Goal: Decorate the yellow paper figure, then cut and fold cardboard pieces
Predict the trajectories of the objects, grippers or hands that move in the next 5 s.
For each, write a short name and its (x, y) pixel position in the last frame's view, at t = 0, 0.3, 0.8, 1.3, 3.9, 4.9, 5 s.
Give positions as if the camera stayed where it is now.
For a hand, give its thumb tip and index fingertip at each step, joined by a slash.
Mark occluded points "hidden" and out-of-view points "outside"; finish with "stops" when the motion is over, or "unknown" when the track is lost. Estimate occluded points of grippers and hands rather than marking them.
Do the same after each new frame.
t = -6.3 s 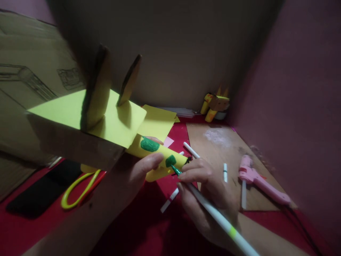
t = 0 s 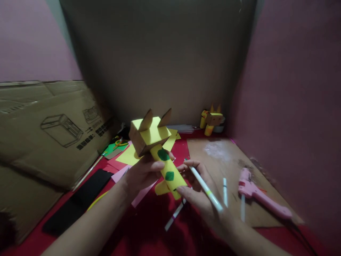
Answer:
yellow paper animal figure with green spots and cardboard head: (157, 149) (165, 148) (162, 154) (164, 168) (152, 134) (153, 147) (154, 148)
white marker with green tip: (204, 186) (206, 187) (213, 174) (208, 160) (198, 159) (174, 176) (175, 175)
left hand: (165, 164)/(169, 155) (170, 158)/(172, 152) (159, 166)/(169, 160) (154, 187)/(168, 184) (162, 148)/(160, 144) (141, 152)/(157, 155) (144, 154)/(159, 155)
right hand: (179, 187)/(185, 167) (179, 184)/(187, 167) (192, 167)/(197, 156) (182, 171)/(193, 138) (181, 146)/(199, 137) (148, 176)/(176, 141) (150, 174)/(177, 141)

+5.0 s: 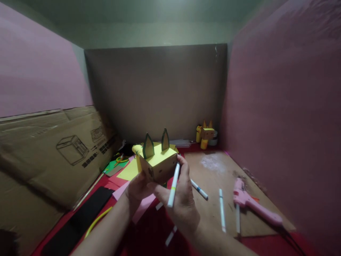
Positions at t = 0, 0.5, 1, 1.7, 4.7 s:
yellow paper animal figure with green spots and cardboard head: (156, 161) (161, 159) (171, 157) (167, 159) (161, 160)
white marker with green tip: (174, 185) (176, 184) (181, 178) (178, 182) (198, 190)
left hand: (147, 168)/(160, 169) (150, 166)/(166, 165) (158, 163)/(158, 158) (162, 163)/(158, 156) (151, 168)/(152, 158)
right hand: (153, 184)/(175, 155) (157, 179)/(178, 156) (164, 171)/(184, 153) (160, 176)/(182, 155) (186, 181)/(190, 168)

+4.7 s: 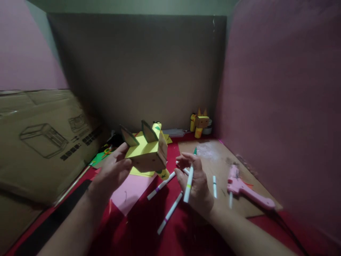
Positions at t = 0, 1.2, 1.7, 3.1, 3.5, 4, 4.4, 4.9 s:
yellow paper animal figure with green spots and cardboard head: (149, 149) (172, 142) (173, 143) (186, 129) stops
white marker with green tip: (190, 179) (201, 163) (198, 164) (197, 138) stops
left hand: (136, 158)/(139, 147) (164, 165)/(166, 164) (162, 162)/(163, 164) (162, 167)/(164, 171) stops
right hand: (177, 171)/(181, 156) (180, 159)/(197, 142) (178, 159)/(196, 140) (186, 137)/(200, 125) stops

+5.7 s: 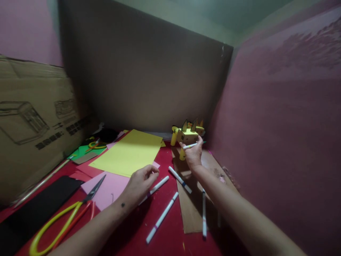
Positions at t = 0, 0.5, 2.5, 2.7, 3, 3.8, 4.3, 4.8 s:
white marker with green tip: (190, 146) (191, 146) hidden (170, 212) (198, 203) (203, 174) (195, 172) (191, 174)

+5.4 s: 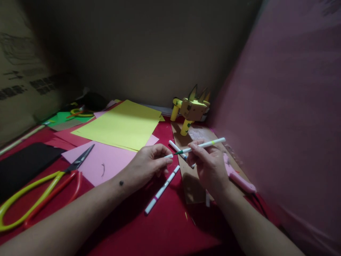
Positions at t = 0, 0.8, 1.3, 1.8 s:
white marker with green tip: (201, 146) (202, 152) (199, 157) (194, 157)
small white marker cap: (168, 156) (165, 145) (171, 152) (168, 148)
left hand: (174, 158)/(172, 159) (166, 144)/(164, 146) (172, 149)/(168, 152) (171, 146)/(166, 149)
right hand: (192, 143)/(192, 148) (188, 150)/(189, 149) (191, 148)/(182, 152) (184, 151)/(179, 150)

